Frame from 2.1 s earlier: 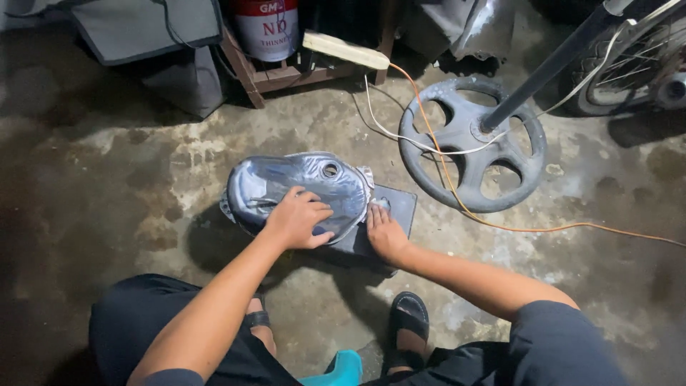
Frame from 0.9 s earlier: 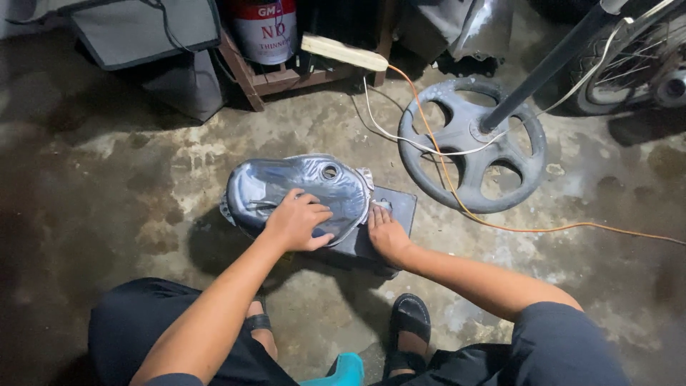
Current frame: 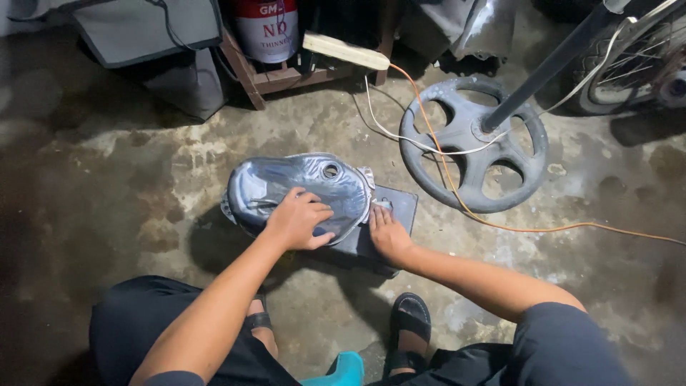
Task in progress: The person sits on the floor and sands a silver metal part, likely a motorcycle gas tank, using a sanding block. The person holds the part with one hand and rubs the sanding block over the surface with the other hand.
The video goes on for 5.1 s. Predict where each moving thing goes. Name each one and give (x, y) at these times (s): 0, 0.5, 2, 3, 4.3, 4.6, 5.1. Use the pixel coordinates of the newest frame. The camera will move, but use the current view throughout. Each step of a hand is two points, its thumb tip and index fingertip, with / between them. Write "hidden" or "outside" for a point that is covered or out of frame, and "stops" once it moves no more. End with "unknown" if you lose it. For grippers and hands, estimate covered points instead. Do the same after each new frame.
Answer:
small grey sanding block: (382, 207) (384, 202) (388, 193) (385, 199) (382, 206) (384, 206) (386, 201)
right hand: (375, 228)/(370, 211) (377, 221)/(374, 204) (387, 209)/(381, 193) (381, 221)/(375, 203) (375, 226)/(372, 211) (376, 223)/(372, 208) (378, 215)/(377, 200)

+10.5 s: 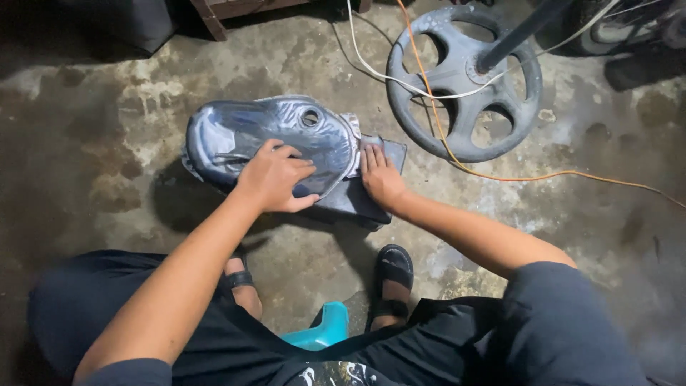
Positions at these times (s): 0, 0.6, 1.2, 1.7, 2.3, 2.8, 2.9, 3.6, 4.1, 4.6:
small grey sanding block: (371, 144) (381, 139) (371, 143) (373, 147) (372, 148) (374, 156) (373, 153) (372, 147) (371, 154) (372, 158)
right hand: (367, 172)/(362, 152) (389, 161)/(375, 138) (367, 169)/(362, 148) (368, 173)/(365, 152) (367, 174)/(364, 154) (365, 180)/(362, 161) (365, 176)/(364, 157) (364, 170)/(363, 151) (364, 177)/(361, 158) (362, 179)/(361, 160)

